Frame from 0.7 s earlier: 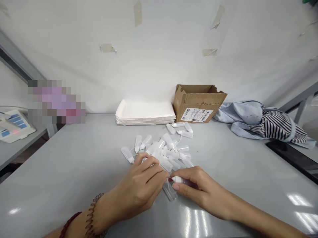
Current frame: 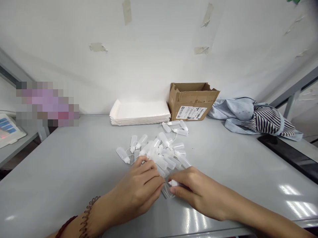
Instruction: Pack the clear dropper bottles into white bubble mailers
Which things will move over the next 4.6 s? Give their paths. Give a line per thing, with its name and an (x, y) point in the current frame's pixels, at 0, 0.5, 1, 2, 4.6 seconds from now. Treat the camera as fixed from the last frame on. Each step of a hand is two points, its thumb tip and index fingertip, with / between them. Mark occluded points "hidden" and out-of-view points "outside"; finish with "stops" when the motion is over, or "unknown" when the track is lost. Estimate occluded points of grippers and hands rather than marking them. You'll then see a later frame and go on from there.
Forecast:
clear dropper bottle with white cap: (179, 185) (175, 190) (182, 176) (179, 184) (155, 181)
left hand: (161, 181)/(164, 186) (161, 185)/(159, 195) (160, 176)/(167, 180) (161, 178)/(165, 186) (146, 154)/(147, 159)
right hand: (171, 186)/(183, 197) (170, 192)/(179, 202) (171, 176)/(189, 188) (169, 186)/(180, 196) unknown

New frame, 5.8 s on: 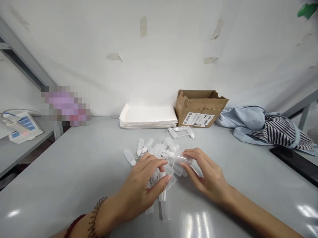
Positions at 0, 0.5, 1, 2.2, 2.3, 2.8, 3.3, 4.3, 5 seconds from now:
clear dropper bottle with white cap: (181, 159) (187, 158) (184, 166) (182, 167) (182, 167) (183, 167) (182, 167) (177, 173) (182, 171)
left hand: (166, 177)/(170, 168) (159, 166)/(161, 173) (158, 162)/(160, 173) (159, 164)/(166, 171) (159, 164)/(166, 172) (160, 168)/(163, 178) (159, 169)/(166, 173) (159, 171)/(158, 182) (162, 169)/(162, 181)
right hand: (186, 163)/(183, 156) (188, 164)/(188, 159) (186, 173)/(186, 166) (185, 175)/(184, 167) (185, 175)/(184, 167) (188, 173)/(185, 166) (187, 173)/(183, 164) (186, 177)/(179, 168) (187, 176)/(180, 168)

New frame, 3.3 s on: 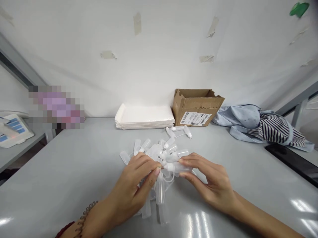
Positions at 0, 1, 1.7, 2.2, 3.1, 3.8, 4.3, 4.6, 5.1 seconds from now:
clear dropper bottle with white cap: (179, 168) (174, 174) (179, 172) (174, 174) (173, 170) (173, 170) hidden hidden hidden
clear dropper bottle with white cap: (188, 132) (188, 132) (188, 132) (188, 132) (190, 137) (195, 151) (187, 165) (190, 160) (188, 167)
left hand: (155, 170)/(163, 175) (156, 173)/(155, 184) (159, 171)/(158, 184) (156, 176)/(158, 185) (149, 164)/(143, 177) (154, 168)/(158, 158) (155, 167)/(159, 163) (158, 169)/(160, 163) (161, 175)/(162, 182)
right hand: (184, 173)/(179, 165) (183, 178)/(175, 169) (184, 176)/(176, 169) (179, 179)/(168, 172) (192, 139)/(184, 137) (192, 153)/(185, 149) (185, 166)/(178, 160) (186, 159)/(178, 157) (181, 166)/(176, 165)

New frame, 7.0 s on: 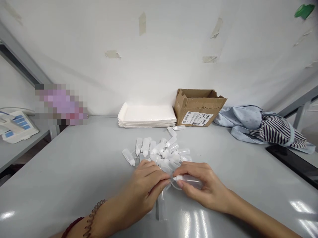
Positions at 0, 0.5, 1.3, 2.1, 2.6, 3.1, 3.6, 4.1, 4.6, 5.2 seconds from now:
right hand: (179, 182)/(173, 182) (180, 182)/(173, 181) (178, 182)/(173, 180) (177, 183)/(172, 183) (178, 177)/(177, 183) (178, 181)/(176, 186) (179, 183)/(176, 187) (175, 181)/(175, 187) (173, 176)/(175, 180) (176, 174)/(178, 184)

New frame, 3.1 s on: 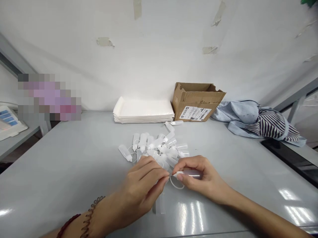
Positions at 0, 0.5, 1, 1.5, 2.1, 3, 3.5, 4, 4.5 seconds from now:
clear dropper bottle with white cap: (189, 175) (189, 176) (187, 175) (186, 173) (184, 174) (181, 168) (169, 157) stops
clear dropper bottle with white cap: (177, 123) (177, 123) (177, 123) (177, 123) (177, 123) (177, 123) (177, 123) (179, 124) (197, 131)
left hand: (163, 177)/(171, 181) (165, 178)/(171, 182) (164, 177)/(171, 180) (162, 171)/(170, 173) (167, 177)/(174, 182) (165, 173)/(170, 179) (158, 163)/(160, 158) (154, 157)/(160, 156) (152, 157)/(156, 156)
right hand: (176, 175)/(174, 180) (177, 177)/(174, 181) (173, 175)/(172, 181) (171, 171)/(172, 174) (174, 169)/(175, 178) (182, 152)/(181, 158) (183, 132)/(175, 126) (181, 130)/(175, 124) (190, 131)/(188, 131)

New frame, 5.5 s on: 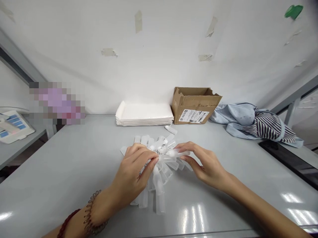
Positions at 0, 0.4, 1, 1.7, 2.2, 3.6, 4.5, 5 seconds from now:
clear dropper bottle with white cap: (180, 153) (178, 155) (178, 156) (179, 157) (179, 159) (177, 163) stops
left hand: (154, 159)/(159, 161) (155, 159)/(160, 162) (155, 160)/(161, 161) (157, 162)/(162, 164) (158, 164)/(163, 164) (157, 166)/(164, 167) (158, 165)/(163, 168) (158, 168)/(164, 171)
right hand: (184, 156)/(178, 153) (184, 159)/(177, 157) (185, 160)/(178, 158) (187, 159)/(177, 159) (189, 163)/(176, 164) (189, 166)/(175, 172) (189, 164)/(179, 171) (184, 166)/(176, 172)

